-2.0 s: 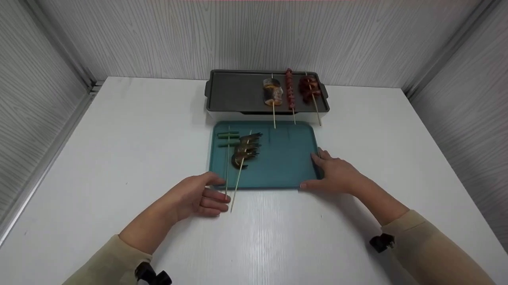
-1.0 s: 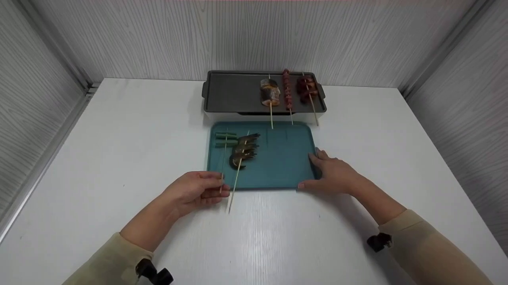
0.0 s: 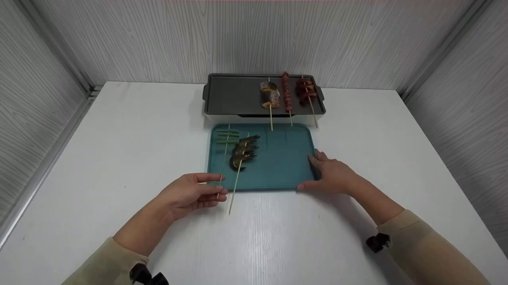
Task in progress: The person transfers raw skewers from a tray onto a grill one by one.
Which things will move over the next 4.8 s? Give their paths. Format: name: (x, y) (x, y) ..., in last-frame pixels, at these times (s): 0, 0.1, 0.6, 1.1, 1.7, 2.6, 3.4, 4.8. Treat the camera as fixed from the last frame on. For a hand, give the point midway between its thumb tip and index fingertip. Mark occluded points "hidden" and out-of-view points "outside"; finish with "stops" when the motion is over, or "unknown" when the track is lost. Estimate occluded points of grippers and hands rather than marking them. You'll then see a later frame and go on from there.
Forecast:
green vegetable skewer: (227, 140) (228, 140) (230, 133) (225, 105) (221, 77) (218, 84) (221, 91) (221, 91)
left hand: (220, 180) (219, 181) (219, 177) (216, 153) (216, 120) (217, 115) (220, 118) (209, 155)

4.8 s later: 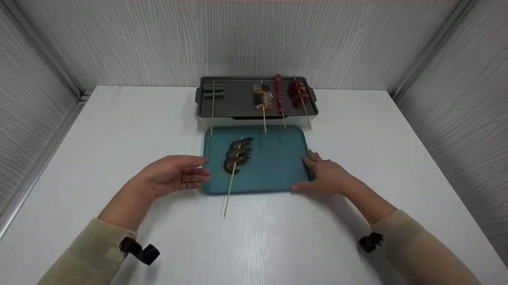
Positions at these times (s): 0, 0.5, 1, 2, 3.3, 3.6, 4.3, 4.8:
raw shrimp skewer: (237, 157) (237, 157) (237, 157) (238, 156) (237, 156) (238, 155) (236, 150) (235, 141)
left hand: (203, 158) (210, 187) (220, 189) (226, 188) (230, 187) (230, 187) (228, 187) (225, 179)

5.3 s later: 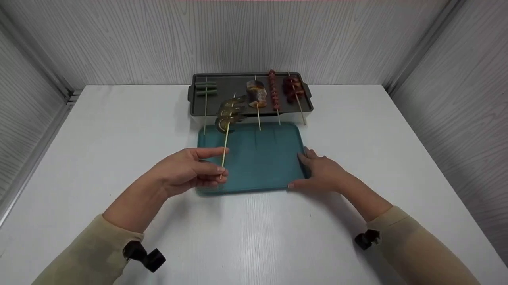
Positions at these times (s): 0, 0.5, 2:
raw shrimp skewer: (230, 116) (233, 87) (233, 91)
left hand: (222, 157) (228, 127) (237, 114)

